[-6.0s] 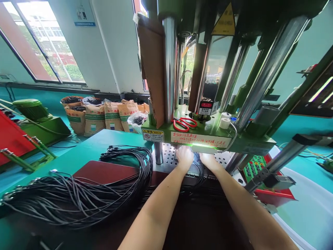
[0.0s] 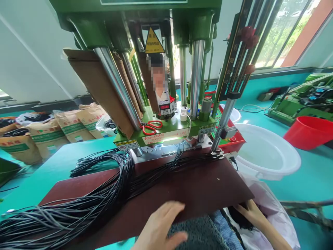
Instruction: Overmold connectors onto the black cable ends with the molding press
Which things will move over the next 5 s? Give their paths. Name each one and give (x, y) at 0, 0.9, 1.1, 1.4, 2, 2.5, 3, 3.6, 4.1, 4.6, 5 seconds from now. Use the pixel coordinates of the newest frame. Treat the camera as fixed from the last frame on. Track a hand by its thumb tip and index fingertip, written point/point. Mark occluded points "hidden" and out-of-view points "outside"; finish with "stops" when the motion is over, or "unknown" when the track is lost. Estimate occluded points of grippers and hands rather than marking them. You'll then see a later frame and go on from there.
bunch of black cables with metal plugs: (188, 163) (187, 154) (187, 158) (196, 165) (208, 158) (207, 159) (211, 160) (209, 167) (206, 179) (198, 209) (205, 207)
left hand: (184, 234)/(185, 208) (192, 156)/(191, 160) (191, 159)/(193, 166) (198, 167)/(195, 175) (201, 162)/(197, 169) (200, 163)/(197, 172) (203, 167)/(199, 171) (204, 169)/(201, 174) (204, 187)/(200, 194) (208, 229)/(208, 215) (212, 200)/(213, 213)
right hand: (234, 202)/(231, 191) (239, 200)/(232, 187) (257, 184)/(252, 174) (220, 175)/(216, 164) (228, 152)/(227, 157) (217, 151)/(219, 159) (241, 149)/(239, 154) (219, 182)/(216, 183) (219, 179)/(206, 164) (192, 207)/(184, 208) (200, 177)/(187, 173)

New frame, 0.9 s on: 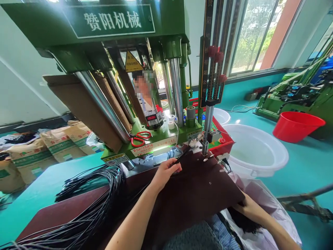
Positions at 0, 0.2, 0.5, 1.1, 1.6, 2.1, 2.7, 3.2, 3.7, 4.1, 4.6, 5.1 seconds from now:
bunch of black cables with metal plugs: (176, 161) (176, 166) (185, 172) (195, 163) (195, 164) (198, 165) (198, 172) (194, 185) (187, 217) (195, 215) (196, 216) (180, 207)
left hand: (180, 163)/(180, 167) (179, 166)/(182, 173) (186, 174)/(184, 182) (188, 168)/(186, 176) (189, 170)/(186, 178) (191, 173)/(188, 177) (192, 175)/(191, 180) (192, 193)/(189, 201) (195, 237)/(197, 222) (199, 205)/(203, 219) (198, 193)/(204, 204) (183, 183)/(185, 191)
right hand: (232, 201)/(225, 189) (246, 183)/(241, 174) (205, 179)/(203, 169) (212, 155)/(212, 160) (203, 155)/(206, 163) (223, 151)/(222, 156) (209, 186)/(206, 188) (204, 183)/(193, 170) (180, 216)/(173, 218) (186, 184)/(175, 181) (187, 187)/(176, 183) (186, 159)/(181, 158)

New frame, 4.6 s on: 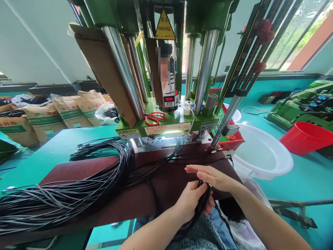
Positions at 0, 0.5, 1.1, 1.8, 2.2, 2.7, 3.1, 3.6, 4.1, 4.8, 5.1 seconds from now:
bunch of black cables with metal plugs: (202, 199) (186, 188) (185, 195) (189, 201) (186, 200) (188, 203) (187, 202) (188, 205) (186, 206) stops
long metal connector jig bar: hidden (196, 142) (194, 157) (201, 160) (203, 161) (197, 162) (200, 162) (195, 164) (196, 164) (191, 169) (191, 169)
left hand: (209, 180)/(211, 191) (193, 169)/(192, 176) (191, 169)/(191, 173) (209, 177)/(205, 178) (195, 166)/(196, 171) (201, 172)/(201, 176) (194, 164)/(195, 171) (197, 171)/(196, 179) (185, 166)/(183, 173) (191, 172)/(188, 176) (190, 171)/(187, 176)
right hand: (198, 172)/(187, 167) (195, 147)/(190, 145) (205, 164)/(199, 163) (209, 169)/(203, 164) (209, 169)/(204, 163) (205, 172)/(201, 165) (209, 171)/(203, 164) (205, 175)/(199, 168) (207, 174)/(201, 167) (205, 178)/(197, 171) (203, 180)/(197, 172)

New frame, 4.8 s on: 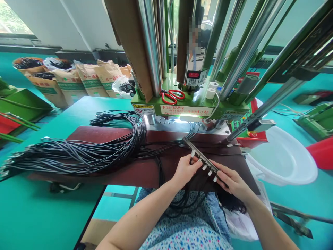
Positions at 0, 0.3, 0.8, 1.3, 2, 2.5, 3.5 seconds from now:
bunch of black cables with metal plugs: (191, 190) (192, 192) (192, 192) (192, 190) (191, 191) (189, 190) (208, 193)
bunch of black cables with connectors: (186, 135) (186, 135) (186, 135) (186, 135) (186, 135) (186, 135) (194, 131)
long metal connector jig bar: (203, 158) (202, 158) (206, 157) (205, 157) (204, 158) (202, 159) (219, 172)
left hand: (203, 161)/(199, 164) (202, 160)/(197, 164) (196, 153)/(194, 162) (198, 155)/(195, 164) (188, 151)/(189, 161) (192, 153)/(187, 164) (195, 142)/(192, 143)
right hand: (218, 171)/(209, 161) (215, 172)/(208, 162) (220, 171)/(212, 161) (220, 170)/(212, 162) (219, 170)/(212, 162) (218, 173)/(209, 163) (235, 185)/(224, 172)

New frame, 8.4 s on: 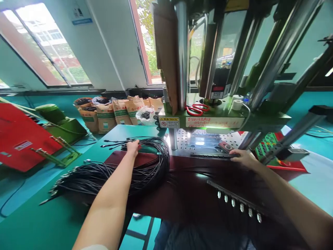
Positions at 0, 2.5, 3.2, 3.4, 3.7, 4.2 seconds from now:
bunch of black cables with metal plugs: (232, 224) (211, 156) stops
long metal connector jig bar: (234, 197) (208, 139) (205, 137) hidden hidden hidden
left hand: (141, 139)/(137, 141) (203, 138)/(203, 140) (194, 140)/(196, 138) (202, 137)/(199, 137) (199, 139)/(199, 137) (199, 139)/(200, 138)
right hand: (232, 159)/(230, 156) (213, 136)/(213, 137) (217, 138)/(213, 137) (215, 139)/(212, 138) (212, 138)/(210, 138) (209, 136)/(208, 137)

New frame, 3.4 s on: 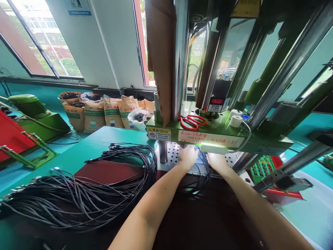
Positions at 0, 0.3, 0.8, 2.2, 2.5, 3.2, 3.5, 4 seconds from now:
right hand: (209, 153)/(206, 151) (206, 152)/(203, 151) (202, 150)/(202, 150) (201, 148)/(198, 147) (199, 148)/(198, 147) (200, 147)/(201, 147) (202, 151)/(201, 148) (199, 150)/(199, 149)

